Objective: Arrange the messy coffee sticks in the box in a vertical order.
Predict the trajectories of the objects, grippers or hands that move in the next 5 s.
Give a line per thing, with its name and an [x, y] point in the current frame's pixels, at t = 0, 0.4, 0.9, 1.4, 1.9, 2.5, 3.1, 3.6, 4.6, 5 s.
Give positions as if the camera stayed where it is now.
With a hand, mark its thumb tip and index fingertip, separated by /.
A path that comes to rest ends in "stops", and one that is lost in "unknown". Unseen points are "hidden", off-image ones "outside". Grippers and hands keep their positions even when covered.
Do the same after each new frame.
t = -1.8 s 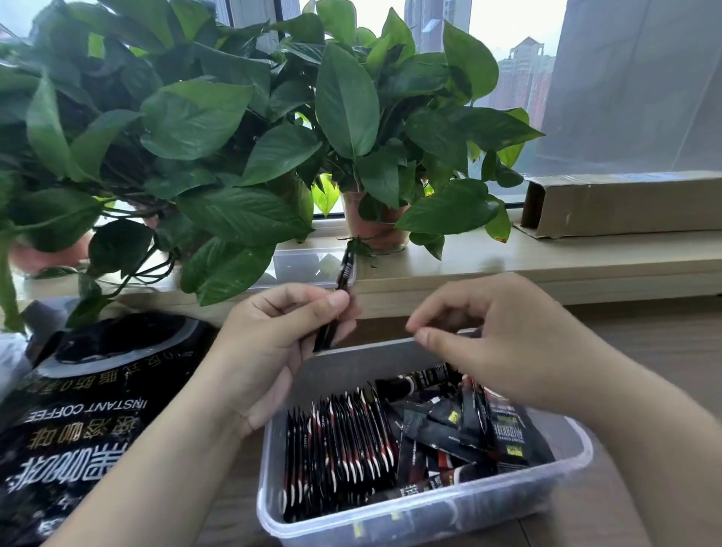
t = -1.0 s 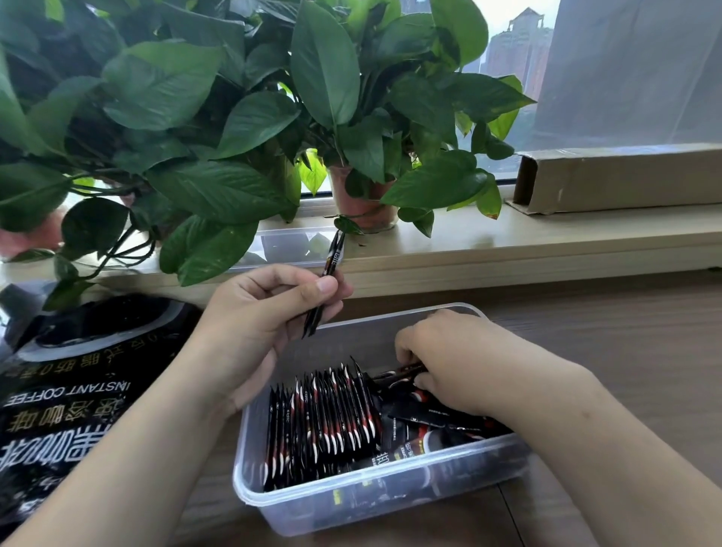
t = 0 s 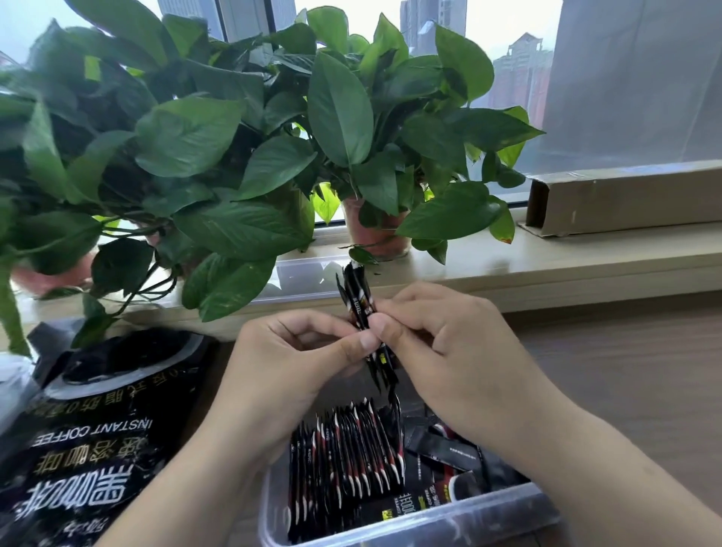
bunch of black coffee sticks: [368, 327] [365, 336] [349, 329] [360, 339] [367, 360] [402, 410] [321, 318] [318, 340] [355, 341] [357, 329]
black and red coffee stick: [442, 449] [442, 449] [442, 449] hidden hidden hidden hidden hidden [395, 322] hidden
left hand: [382, 345]/[368, 339] [382, 348]/[363, 348] [361, 333]/[340, 339] [376, 344]/[352, 350] [383, 365]/[356, 365] [414, 407]/[384, 400] [337, 328]/[326, 327] [331, 335]/[329, 340] [395, 346]/[355, 357] [374, 339]/[352, 347]
right hand: [373, 318]/[361, 328] [382, 334]/[364, 331] [425, 349]/[418, 355] [379, 427]/[390, 428] [396, 457]/[400, 432] [394, 434]/[404, 428] [392, 419]/[411, 417] [389, 427]/[402, 423] [395, 311]/[407, 302] [354, 382]/[356, 320]

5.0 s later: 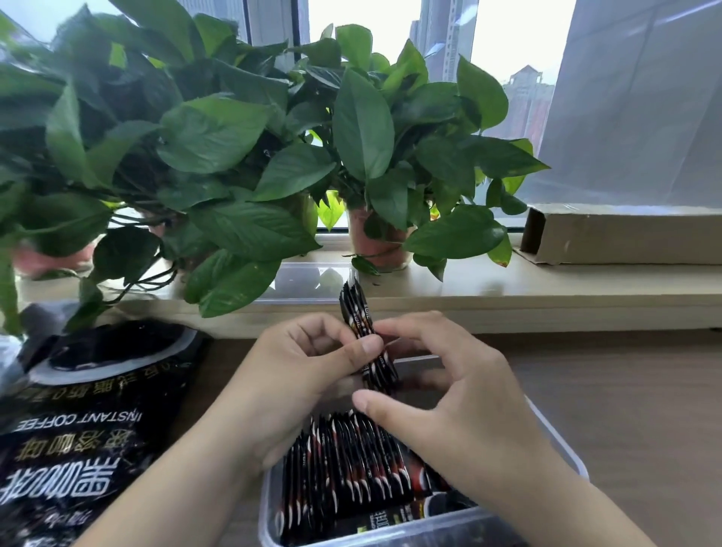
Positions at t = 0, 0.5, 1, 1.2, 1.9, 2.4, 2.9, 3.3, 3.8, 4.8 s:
bunch of black coffee sticks: [368, 338] [370, 350] [383, 354] [426, 326] [458, 328] [459, 338] [454, 343] [455, 344] [452, 350] [452, 351]
left hand: [384, 350]/[361, 356] [360, 310]/[356, 284] [368, 322]/[367, 324] [352, 319]/[357, 295] [407, 433]/[427, 413] [375, 418]/[399, 423] [391, 430]/[413, 441] [359, 425]/[410, 441] [359, 436]/[395, 458] [362, 430]/[387, 463]
right hand: [361, 391]/[367, 330] [392, 375]/[378, 335] [395, 382]/[391, 363] [429, 355]/[433, 346] [459, 344]/[467, 345] [458, 349]/[467, 352] [455, 352]/[464, 356] [455, 356]/[466, 360] [453, 361]/[460, 364] [452, 360]/[459, 365]

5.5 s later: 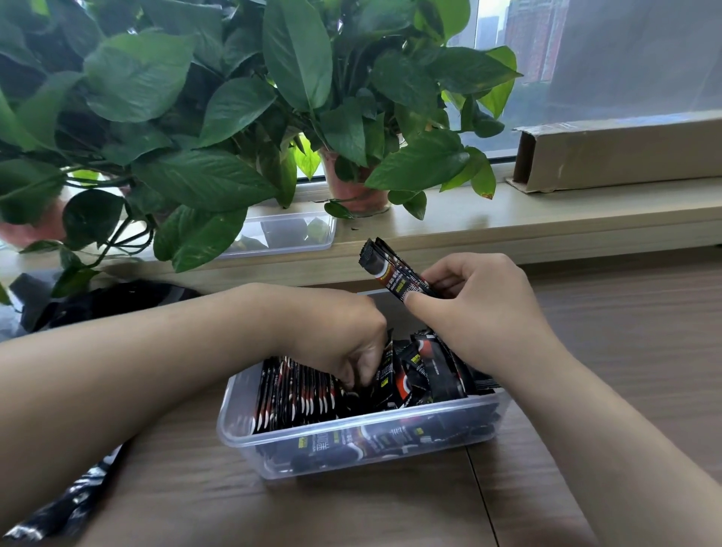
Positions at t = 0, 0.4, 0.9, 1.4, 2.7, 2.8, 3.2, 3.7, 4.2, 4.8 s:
bunch of black coffee sticks: [405, 282] [408, 282] [408, 281] [408, 282] [393, 294] [391, 292] [371, 289] [343, 342] [338, 367] [341, 378]
left hand: [348, 383]/[363, 385] [344, 370]/[352, 382] [341, 378]/[349, 391] [360, 373]/[359, 380] [335, 351]/[359, 367] [321, 356]/[358, 370] [343, 369]/[374, 380] [317, 359]/[326, 375] [298, 366]/[344, 371] [297, 373]/[347, 368]
right hand: [410, 293]/[414, 294] [411, 293]/[414, 294] [410, 290]/[416, 295] [407, 292]/[414, 294] [401, 305]/[399, 303] [401, 304]/[399, 304] [380, 298]/[390, 304] [349, 356]/[363, 361] [338, 392]/[366, 376] [341, 375]/[346, 367]

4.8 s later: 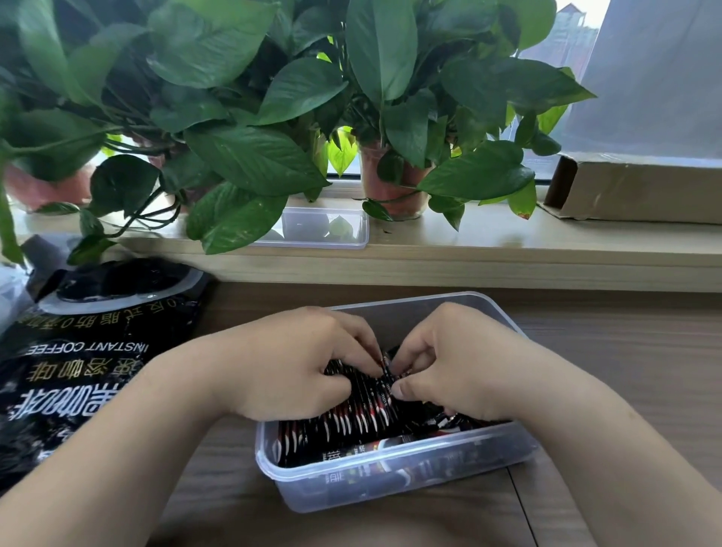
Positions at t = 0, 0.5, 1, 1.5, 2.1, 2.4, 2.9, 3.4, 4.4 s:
bunch of black and red coffee sticks: hidden hidden hidden hidden hidden hidden [415, 361] [435, 294] [388, 267]
left hand: [341, 378]/[390, 378] [337, 394]/[415, 373] [351, 419]/[419, 385] [351, 418]/[409, 398] [350, 416]/[408, 397] [351, 421]/[409, 400] [347, 422]/[418, 387] [368, 348]/[398, 343] [404, 269]/[411, 279]
right hand: [383, 385]/[387, 377] [432, 342]/[406, 343] [412, 401]/[407, 347] [390, 412]/[380, 398] [404, 414]/[375, 393] [397, 421]/[406, 399] [414, 350]/[429, 367] [441, 265]/[441, 280] [416, 292]/[403, 255]

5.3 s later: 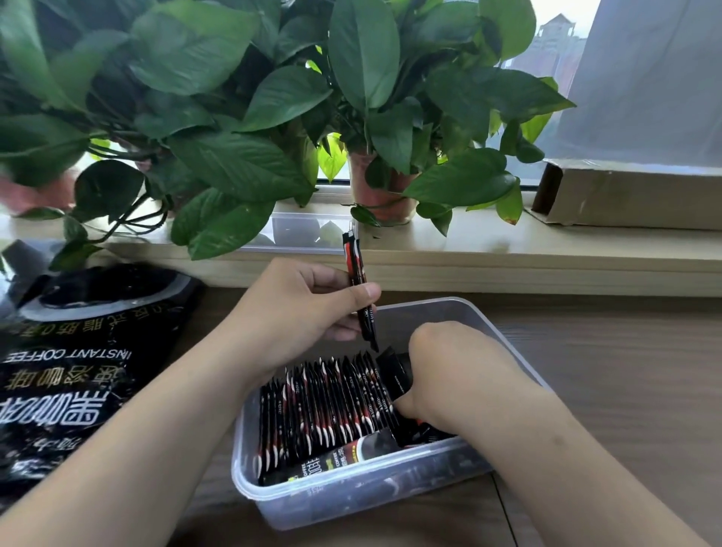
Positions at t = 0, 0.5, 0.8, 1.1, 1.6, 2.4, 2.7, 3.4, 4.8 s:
bunch of black and red coffee sticks: [360, 290] [361, 286] [362, 287] [375, 294] [372, 293] [369, 286] [358, 305] [352, 317] [353, 301]
left hand: [374, 287]/[375, 299] [377, 290]/[376, 302] [380, 289]/[379, 301] [391, 300]/[394, 306] [381, 289]/[395, 292] [379, 295]/[380, 297] [372, 273]/[345, 234] [368, 269]/[359, 280] [357, 260]/[352, 278]
right hand: [403, 390]/[423, 378] [402, 357]/[421, 361] [423, 291]/[428, 295] [400, 287]/[409, 273] [399, 270]/[384, 275] [364, 320]/[365, 307] [362, 331]/[357, 303] [358, 371]/[362, 318] [455, 319]/[484, 383]

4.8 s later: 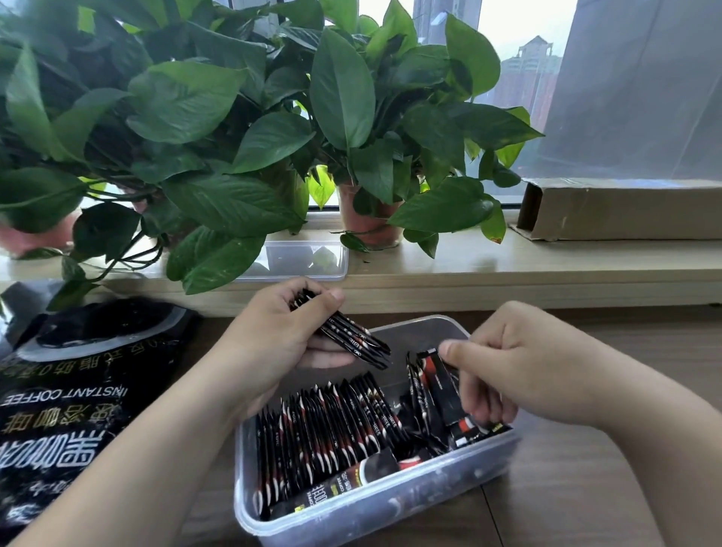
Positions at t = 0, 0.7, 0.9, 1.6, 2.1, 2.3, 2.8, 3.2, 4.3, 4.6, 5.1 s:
bunch of black and red coffee sticks: [342, 330] [352, 355] [356, 353] [430, 309] [425, 322] stops
pair of black and red coffee sticks: [420, 400] [420, 400] [420, 400] [420, 400] [421, 474] [412, 459] [286, 466] [281, 494] stops
left hand: [344, 291]/[339, 308] [368, 322]/[358, 332] [371, 327]/[361, 336] [361, 327]/[363, 344] [440, 439]/[399, 443] [429, 420]/[382, 421] [302, 426]/[252, 450] [380, 420]/[382, 427] [365, 435]/[395, 456] [353, 447]/[410, 454] [378, 432]/[427, 453]
right hand: [439, 344]/[469, 406] [355, 411]/[370, 365] [363, 389]/[381, 374] [435, 323]/[439, 335] [428, 333]/[434, 347] [431, 333]/[437, 350] [429, 335]/[435, 350] stops

